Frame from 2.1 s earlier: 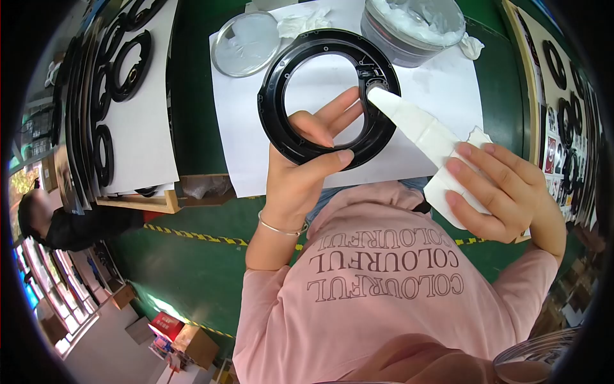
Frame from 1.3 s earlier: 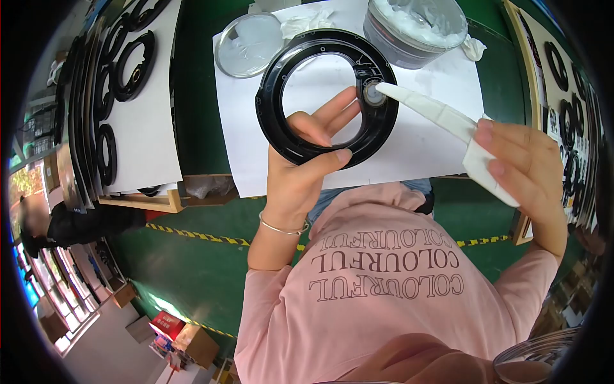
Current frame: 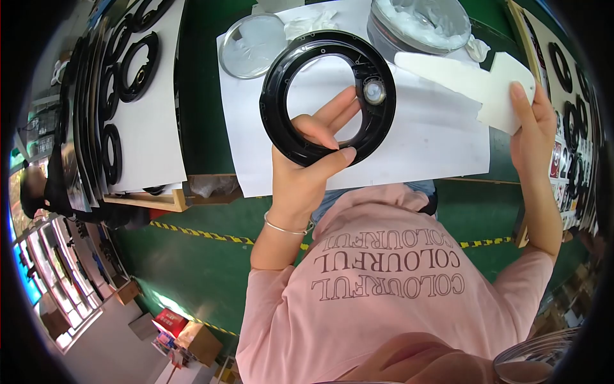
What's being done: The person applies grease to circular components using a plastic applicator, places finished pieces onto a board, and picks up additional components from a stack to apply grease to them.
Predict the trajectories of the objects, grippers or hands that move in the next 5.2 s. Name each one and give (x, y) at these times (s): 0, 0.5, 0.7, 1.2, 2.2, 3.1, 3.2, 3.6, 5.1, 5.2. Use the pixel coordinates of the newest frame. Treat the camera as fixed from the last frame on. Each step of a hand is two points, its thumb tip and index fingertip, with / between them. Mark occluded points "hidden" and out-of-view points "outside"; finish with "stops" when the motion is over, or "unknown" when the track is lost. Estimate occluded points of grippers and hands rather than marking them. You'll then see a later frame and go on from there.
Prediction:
white plastic applicator: (475, 84) (467, 108) (466, 97) (462, 99) (507, 37) (499, 37) (498, 36) (495, 36) (500, 35) (501, 35)
black ring component: (328, 99) (329, 98) (330, 98) (331, 98) (283, 103) (353, 123) (402, 127) (563, 173) hidden hidden
left hand: (352, 158)/(334, 145) (353, 159)/(332, 142) (353, 161)/(330, 146) (355, 160)/(332, 144) (310, 165)/(279, 133) (357, 180)/(318, 123) (397, 186)/(369, 127) (563, 190)/(565, 155) unknown
right hand: (514, 86)/(503, 69) (505, 111)/(503, 88) (502, 97)/(495, 76) (499, 92)/(489, 73) (543, 57)/(535, 39) (526, 34)/(516, 22) (523, 39)/(511, 26) (522, 43)/(508, 26) (514, 49)/(504, 38) (514, 49)/(505, 38)

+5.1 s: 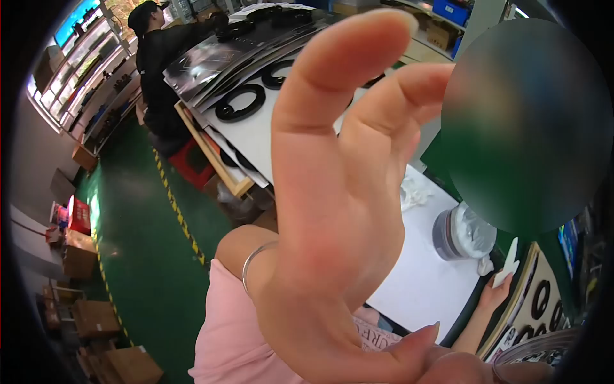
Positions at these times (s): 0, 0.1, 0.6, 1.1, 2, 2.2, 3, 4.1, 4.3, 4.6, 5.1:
white plastic applicator: (508, 264) (508, 264) (507, 264) (507, 265) (509, 264) (511, 264) (511, 263) (508, 256) (507, 256) (505, 256) (500, 240)
black ring component: (322, 94) (322, 94) (322, 94) (322, 94) (322, 94) (322, 94) (325, 109) (424, 264) (436, 264) (440, 275) (427, 259)
left hand: (396, 225)/(279, 40) (397, 213)/(279, 35) (454, 214)/(364, 13) (523, 252)/(521, 71) (453, 252)/(483, 182) (372, 148)/(380, 126) (301, 94)/(305, 97) (426, 259)/(441, 262) (439, 244)/(455, 266) (446, 260)/(459, 278) (421, 276)/(438, 255)
right hand: (510, 276)/(509, 267) (510, 276)/(510, 267) (511, 274)/(510, 266) (511, 275)/(510, 268) (510, 276)/(510, 266) (510, 275)/(509, 267) (509, 278)/(509, 271) (529, 258)/(534, 251) (526, 258)/(531, 250) (524, 257)/(529, 249) (520, 242)/(523, 232)

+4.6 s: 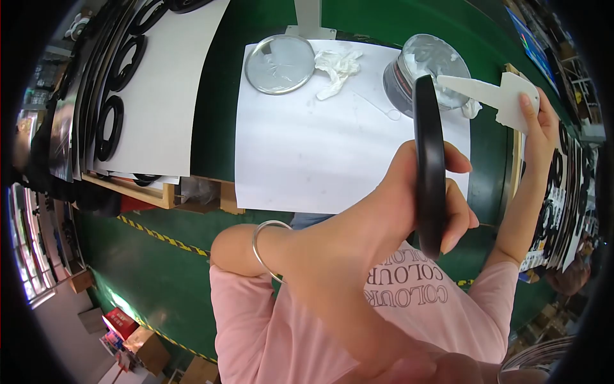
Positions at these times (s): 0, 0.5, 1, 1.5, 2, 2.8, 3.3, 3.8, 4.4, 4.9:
white plastic applicator: (495, 96) (482, 79) (483, 74) (489, 71) (459, 163) (449, 172) (472, 153) (463, 157) (468, 156) (484, 149)
black ring component: (429, 166) (407, 154) (342, 156) (341, 150) (371, 126) (366, 126) (362, 122) (365, 121) stops
left hand: (429, 149)/(460, 169) (401, 202)/(411, 146) (302, 162)/(321, 155) (316, 193)/(325, 164) (338, 150)/(339, 115) (334, 149)/(333, 116) (351, 169)/(336, 127) (356, 173)/(342, 133) stops
right hand: (522, 95)/(520, 81) (511, 77)/(507, 62) (501, 55)/(494, 53) (511, 66)/(502, 56) (481, 196)/(490, 189) (474, 210)/(476, 210) (509, 173)/(509, 163) (496, 174)/(496, 162) (505, 168)/(507, 149) (522, 167)/(526, 149)

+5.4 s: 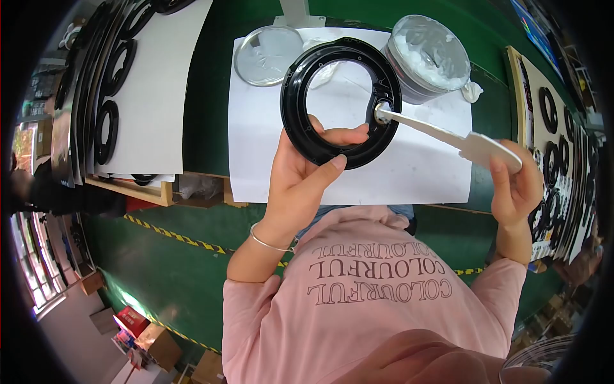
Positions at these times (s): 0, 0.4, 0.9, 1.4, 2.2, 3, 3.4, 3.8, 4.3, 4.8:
white plastic applicator: (458, 142) (498, 124) (465, 138) (482, 116) (467, 135) (477, 142) (443, 156) (447, 155) (446, 153) (436, 158)
black ring component: (341, 104) (343, 106) (334, 110) (333, 114) (329, 116) (339, 114) (336, 113) (339, 119) stops
left hand: (342, 162)/(324, 132) (341, 163)/(323, 129) (308, 160)/(297, 132) (323, 162)/(302, 138) (319, 162)/(297, 141) (341, 169)/(314, 157) (346, 168)/(320, 162) (350, 167)/(332, 176) (350, 172)/(331, 178) (350, 171)/(330, 172)
right hand: (494, 161)/(497, 145) (514, 150)/(511, 137) (466, 173)/(463, 166) (500, 141)/(498, 127) (466, 165)/(462, 157) (503, 164)/(510, 148) (472, 183)/(475, 175) (471, 174)/(478, 166) (474, 177)/(478, 163) (464, 187)/(462, 180)

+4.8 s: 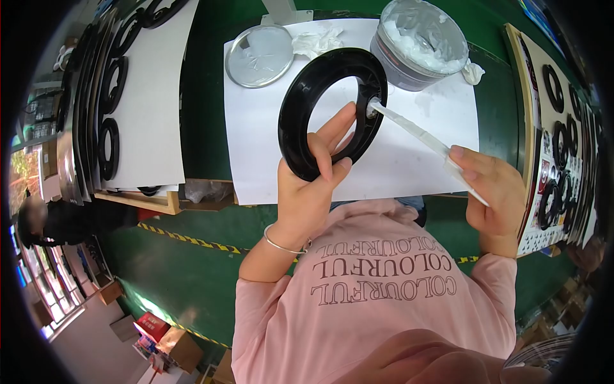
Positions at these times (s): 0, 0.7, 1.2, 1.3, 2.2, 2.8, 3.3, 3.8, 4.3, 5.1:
white plastic applicator: (436, 149) (448, 140) (455, 103) (486, 89) (492, 94) (516, 110) (493, 78) (478, 64) (494, 100) (465, 150)
black ring component: (332, 113) (328, 112) (327, 109) (328, 109) (344, 114) (347, 110) (342, 115) (339, 115) (339, 109) (337, 115)
left hand: (347, 169)/(324, 172) (350, 166)/(324, 165) (347, 161)/(319, 155) (349, 164)/(317, 155) (346, 170)/(319, 160) (348, 166)/(324, 155) (352, 171)/(331, 165) (346, 167)/(324, 162) (345, 161)/(325, 155) (359, 170)/(345, 169)
right hand: (469, 178)/(466, 172) (481, 150)/(488, 132) (482, 113)/(472, 97) (514, 112)/(515, 99) (508, 114)/(503, 102) (522, 134)/(520, 121) (509, 105)/(512, 93) (496, 85)/(502, 76) (504, 132)/(508, 123) (497, 173)/(504, 156)

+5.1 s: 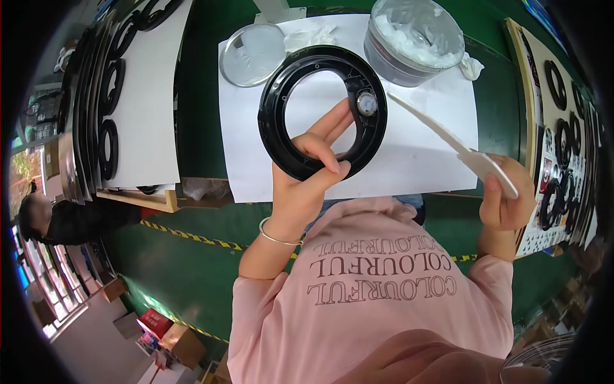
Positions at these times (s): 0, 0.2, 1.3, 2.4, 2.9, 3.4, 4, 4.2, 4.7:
white plastic applicator: (459, 148) (451, 152) (433, 143) (483, 120) (466, 144) (444, 139) stops
left hand: (346, 170)/(331, 169) (347, 169)/(338, 172) (343, 166)/(333, 172) (332, 163)/(312, 160) (343, 163)/(326, 163) (351, 161)/(344, 171) (346, 167)/(331, 174) (345, 167)/(331, 173) (349, 169)/(348, 180)
right hand: (492, 172)/(500, 155) (478, 173)/(481, 160) (465, 161)/(463, 151) (496, 153)/(490, 138) (499, 145)/(495, 130) (477, 140)/(476, 128) (484, 133)/(479, 119) (487, 136)/(483, 119) (484, 140)/(482, 126)

